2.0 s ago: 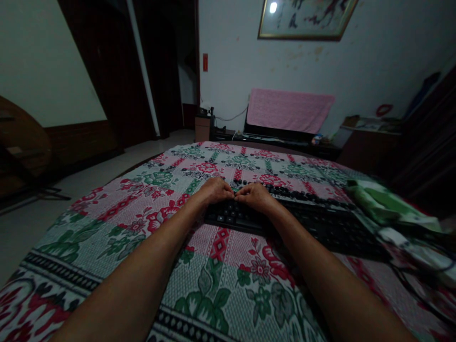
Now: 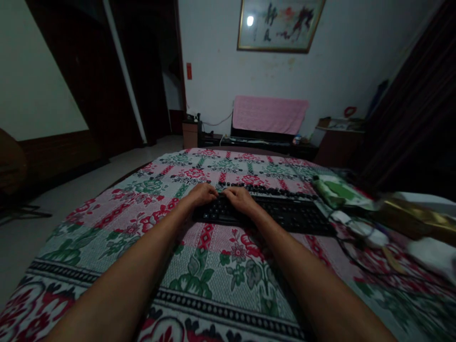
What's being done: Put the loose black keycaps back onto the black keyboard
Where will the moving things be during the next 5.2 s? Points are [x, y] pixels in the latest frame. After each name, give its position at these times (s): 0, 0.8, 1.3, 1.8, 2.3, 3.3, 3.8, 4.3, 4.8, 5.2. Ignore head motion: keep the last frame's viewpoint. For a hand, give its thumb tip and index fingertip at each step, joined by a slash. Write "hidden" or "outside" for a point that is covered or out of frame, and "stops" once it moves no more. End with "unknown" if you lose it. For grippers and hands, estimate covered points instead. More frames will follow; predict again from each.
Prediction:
left hand: [214, 198]/[218, 197] [206, 201]/[206, 197] [209, 202]/[208, 197] [208, 202]/[208, 197] [210, 203]/[209, 198] [207, 203]/[207, 198] [217, 194]/[217, 190] [218, 195]/[218, 193] [215, 193]/[217, 190] [214, 192]/[216, 190]
right hand: [226, 194]/[224, 199] [260, 224]/[260, 215] [259, 224]/[259, 215] [259, 224]/[259, 216] [259, 224]/[259, 217] [262, 225]/[260, 218] [253, 199]/[251, 196] [237, 188]/[236, 185] stops

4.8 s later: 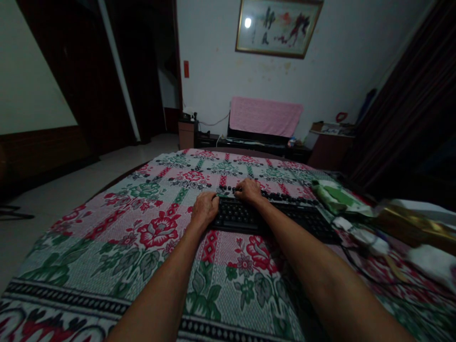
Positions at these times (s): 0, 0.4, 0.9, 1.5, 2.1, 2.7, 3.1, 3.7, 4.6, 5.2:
small black keycap: [237, 189] [235, 190] [231, 195] [227, 199] [227, 199] [227, 200] [227, 202] [225, 203] [226, 202] hidden
left hand: [217, 198]/[219, 195] [217, 197]/[218, 195] [216, 199]/[218, 197] [218, 201]/[222, 198] [220, 204]/[225, 200] stops
right hand: [236, 193]/[237, 189] [237, 193]/[237, 191] [234, 197]/[233, 196] [229, 202]/[228, 202] [229, 203]/[227, 202] [229, 202]/[227, 201] [230, 203]/[228, 202] [229, 202]/[228, 203] [230, 203]/[227, 203] [239, 194]/[235, 195]

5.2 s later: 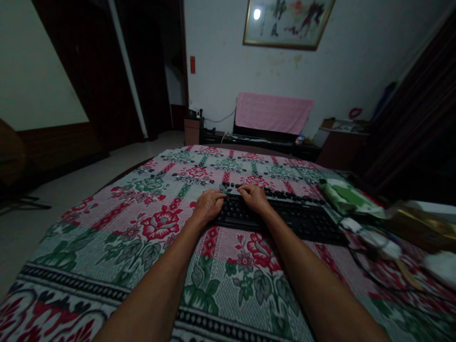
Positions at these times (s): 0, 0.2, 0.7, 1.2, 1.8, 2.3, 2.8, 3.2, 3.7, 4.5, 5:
small black keycap: hidden hidden [243, 187] [241, 188] [236, 195] [233, 198] [234, 198] [233, 198] [234, 199] hidden hidden
left hand: [222, 200]/[227, 197] [224, 199]/[228, 197] [226, 198]/[229, 195] [225, 199]/[228, 195] [226, 198]/[230, 196] [228, 201]/[233, 199] [228, 202]/[234, 199] [228, 203]/[233, 200] [229, 203]/[234, 199] [209, 186]/[214, 182] [206, 196]/[212, 188]
right hand: [241, 191]/[237, 192] [252, 190]/[249, 189] [246, 189]/[245, 186] [245, 191]/[244, 190] [239, 200]/[236, 196] [236, 201]/[232, 199] [237, 201]/[233, 200] [237, 201]/[233, 199] [236, 201]/[234, 200] [250, 190]/[246, 191] [256, 195]/[253, 198]

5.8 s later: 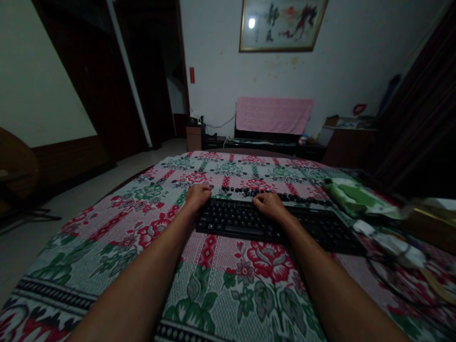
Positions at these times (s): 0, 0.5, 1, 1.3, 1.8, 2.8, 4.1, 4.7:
small black keycap: hidden [225, 188] [212, 189] [208, 197] stops
right hand: [255, 199]/[253, 203] [253, 200]/[249, 199] [250, 200]/[247, 201] [246, 202]/[242, 201] [233, 200]/[229, 196] [211, 198]/[209, 197] stops

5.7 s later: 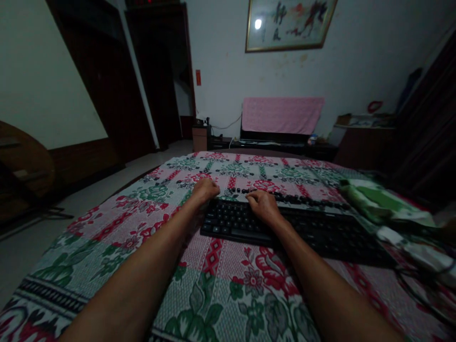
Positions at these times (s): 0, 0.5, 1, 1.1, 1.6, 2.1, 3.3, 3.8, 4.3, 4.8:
small black keycap: hidden [234, 190] [219, 193] [215, 194] [223, 198] [225, 199] [228, 195] [227, 198] [224, 200] [223, 200]
left hand: [219, 193]/[219, 193] [235, 192]/[234, 188] unknown
right hand: [250, 197]/[245, 197] [251, 199]/[246, 198] [250, 199]/[244, 196] [249, 199]/[242, 196] [241, 204]/[231, 198] [231, 203]/[225, 197] [230, 194]/[228, 197] [229, 197]/[229, 202] [233, 198]/[228, 198] [236, 200]/[227, 198]

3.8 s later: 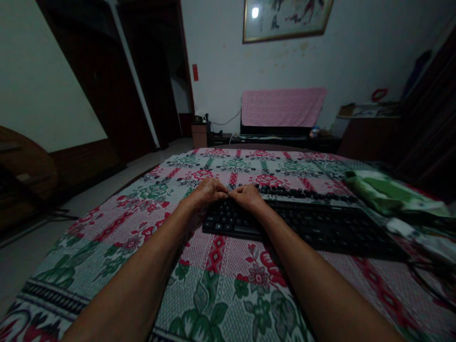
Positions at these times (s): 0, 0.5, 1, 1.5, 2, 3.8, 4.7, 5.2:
right hand: [231, 193]/[231, 199] [235, 194]/[230, 195] [238, 196]/[229, 194] [239, 196]/[229, 195] [239, 196]/[230, 195] [240, 199]/[229, 195] [232, 198]/[225, 196] [232, 197]/[227, 196]

